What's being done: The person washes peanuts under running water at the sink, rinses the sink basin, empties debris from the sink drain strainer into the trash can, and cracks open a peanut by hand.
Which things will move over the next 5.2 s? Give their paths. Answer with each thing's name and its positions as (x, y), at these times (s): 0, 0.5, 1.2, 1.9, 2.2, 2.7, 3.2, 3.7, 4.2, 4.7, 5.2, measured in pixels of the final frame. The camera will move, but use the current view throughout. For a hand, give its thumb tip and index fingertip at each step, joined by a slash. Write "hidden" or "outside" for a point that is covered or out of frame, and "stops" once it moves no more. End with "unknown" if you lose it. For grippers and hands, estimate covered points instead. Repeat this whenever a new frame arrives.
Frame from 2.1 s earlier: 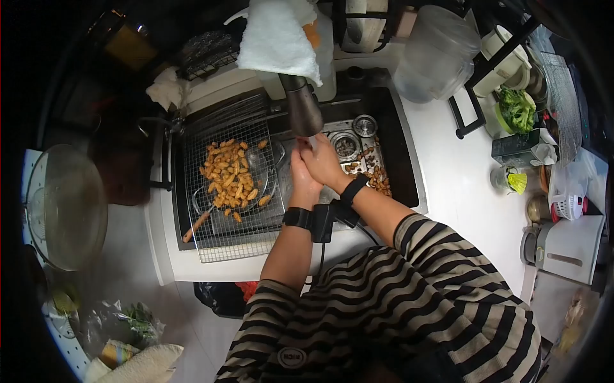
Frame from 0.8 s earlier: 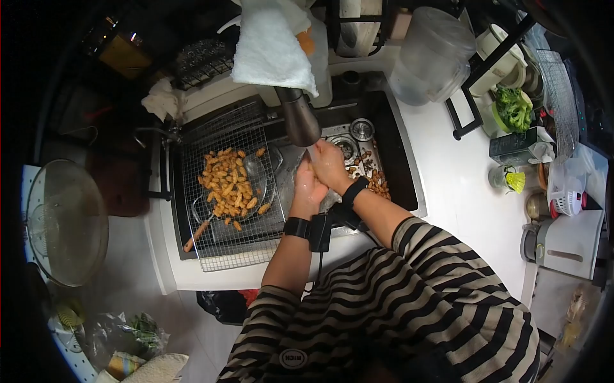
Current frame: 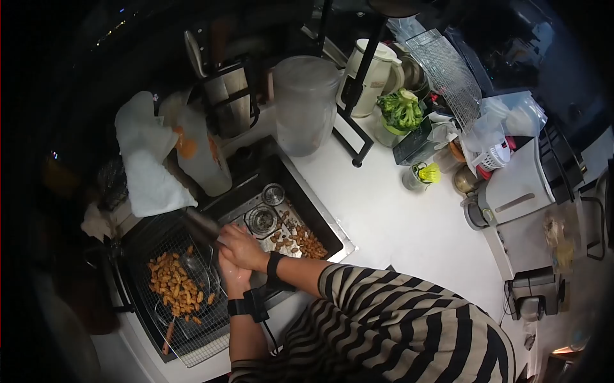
handful of peanuts in shells: hidden hidden hidden hidden hidden (238, 247) (228, 255) (220, 256) (230, 247) (221, 253) hidden
left hand: (220, 240)/(231, 225) (226, 242)/(235, 233) (225, 243)/(234, 237) (225, 242)/(233, 233) (222, 244)/(229, 236) (220, 248)/(224, 233) (206, 262)/(208, 239) (204, 255)/(208, 235) (210, 242)/(216, 232) (220, 243)/(228, 232) (213, 240)/(225, 232)
right hand: (223, 249)/(221, 241) (231, 257)/(229, 250) (224, 244)/(225, 241) (222, 234)/(223, 231) (222, 256)/(222, 253) (243, 215)/(231, 231) (233, 231)/(225, 231) (223, 252)/(214, 241) (227, 237)/(223, 235) (213, 256)/(214, 250) (217, 251)/(213, 244)

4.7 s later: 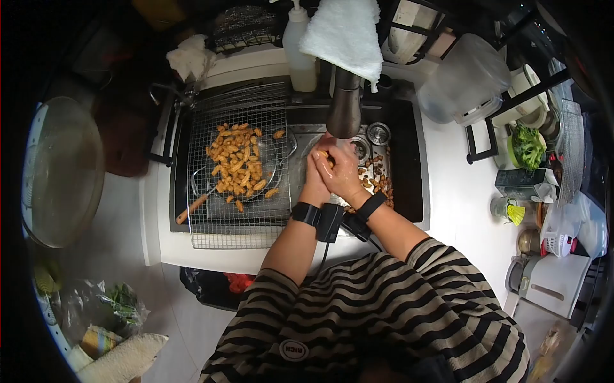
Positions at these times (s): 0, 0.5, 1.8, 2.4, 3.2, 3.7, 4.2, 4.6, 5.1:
handful of peanuts in shells: (325, 156) hidden (331, 158) (339, 153) (326, 166) (332, 179) (330, 192) (281, 188) (227, 196)
left hand: (329, 145)/(340, 140) (318, 139)/(334, 138) (326, 145)/(336, 141) (329, 146)/(333, 136) (296, 158)/(310, 141) (307, 167)/(319, 152) (317, 175)/(324, 171) (259, 176)/(264, 173) (182, 199)/(198, 177)
right hand: (319, 153)/(323, 148) (322, 151)/(322, 142) (332, 153)/(333, 145) (336, 142)/(333, 143) (349, 147)/(331, 140) (354, 163)/(339, 154) (344, 176)/(334, 169) (291, 161)/(280, 161) (256, 161)/(249, 157)

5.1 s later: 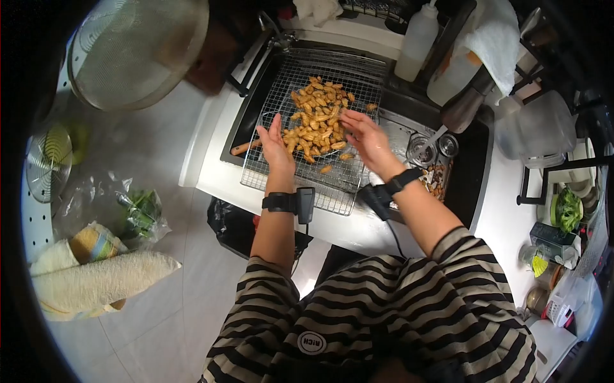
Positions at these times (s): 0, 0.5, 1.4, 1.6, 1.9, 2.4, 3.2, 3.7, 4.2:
handful of peanuts in shells: hidden hidden (408, 207) (406, 206) (406, 207) (417, 161) (410, 157) stops
left hand: (257, 127)/(279, 114) (326, 119)/(333, 107) (426, 152)/(412, 155) (419, 155)/(407, 159) (419, 157)/(410, 161) (405, 149)/(408, 162) (412, 142)/(418, 142) stops
right hand: (355, 119)/(346, 113) (448, 185)/(448, 183) (411, 216)/(415, 201) (409, 217)/(412, 208) (411, 218)/(412, 212) (412, 167)/(409, 160) (454, 139)/(452, 139) (413, 173)/(424, 160) (414, 178)/(418, 171)

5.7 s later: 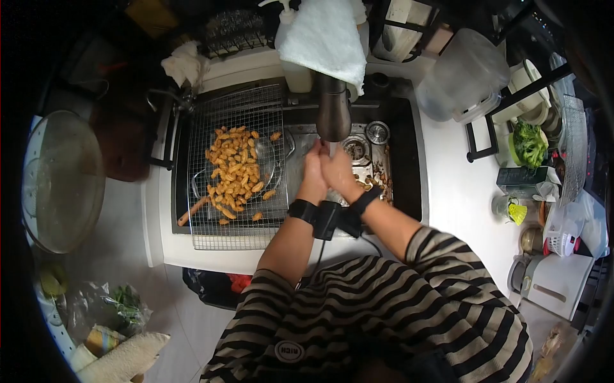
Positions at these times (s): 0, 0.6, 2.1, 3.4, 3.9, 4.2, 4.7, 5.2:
right hand: (323, 151)/(322, 149) (322, 143)/(322, 140) (323, 148)/(322, 149) (321, 147)/(319, 135) (328, 142)/(331, 140) (320, 151)/(321, 142) (317, 153)/(319, 143) (317, 153)/(318, 146)

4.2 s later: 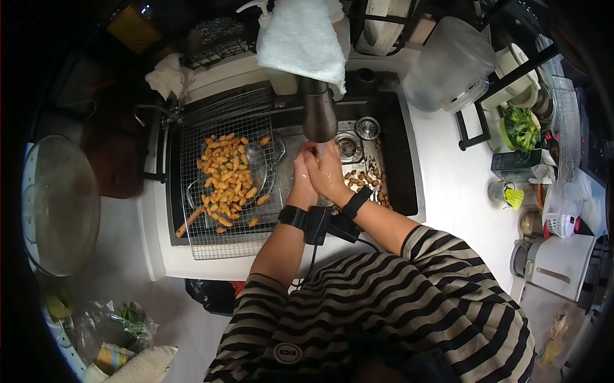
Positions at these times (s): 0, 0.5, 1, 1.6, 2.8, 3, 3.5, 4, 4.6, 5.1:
handful of peanuts in shells: hidden hidden hidden hidden (315, 159) (315, 162) (319, 173) (318, 172) (304, 181) (235, 179)
left hand: (305, 144)/(319, 140) (301, 144)/(316, 141) (302, 141)/(317, 136) (312, 144)/(324, 140) (289, 152)/(303, 141) (287, 159)/(299, 146) (295, 164)/(302, 156) (295, 161)/(312, 153) (290, 175)/(307, 162) (215, 177)/(225, 159)
right hand: (309, 153)/(310, 143) (307, 154)/(308, 145) (307, 154)/(308, 147) (313, 145)/(312, 138) (332, 132)/(316, 135) (334, 141)/(317, 142) (329, 152)/(313, 144) (334, 150)/(319, 151) (308, 181)/(307, 167) (240, 179)/(237, 155)

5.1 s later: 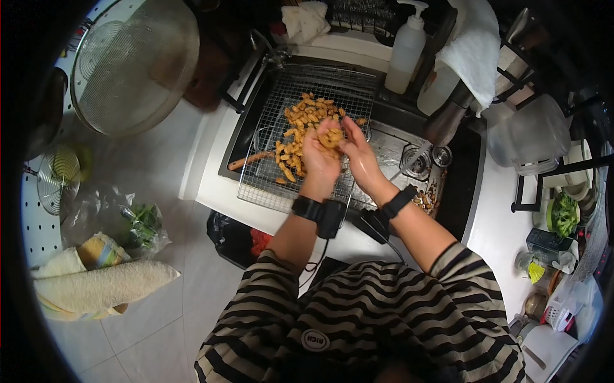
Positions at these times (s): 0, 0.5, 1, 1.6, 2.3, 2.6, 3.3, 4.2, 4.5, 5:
handful of peanuts in shells: hidden hidden (416, 199) (412, 196) (407, 197) (392, 207) (397, 205) (406, 171) (405, 173) (398, 177)
wire mesh rack: (306, 151) (305, 151) (304, 146) (308, 149) (302, 138) stops
left hand: (310, 129)/(327, 118) (322, 140)/(317, 118) (298, 112)/(293, 100) (352, 197)/(359, 173) (344, 180)/(353, 158) (373, 205)/(379, 188) (390, 190)/(389, 182) (412, 154)/(415, 163) (414, 153)/(409, 166) (405, 166)/(406, 170)
right hand: (342, 141)/(345, 119) (401, 164)/(391, 155) (450, 185)/(446, 182) (413, 207)/(426, 198) (404, 213)/(410, 193) (392, 214)/(391, 202) (400, 207)/(393, 204) (442, 170)/(443, 172) (434, 179)/(436, 175) (437, 171)/(440, 170)

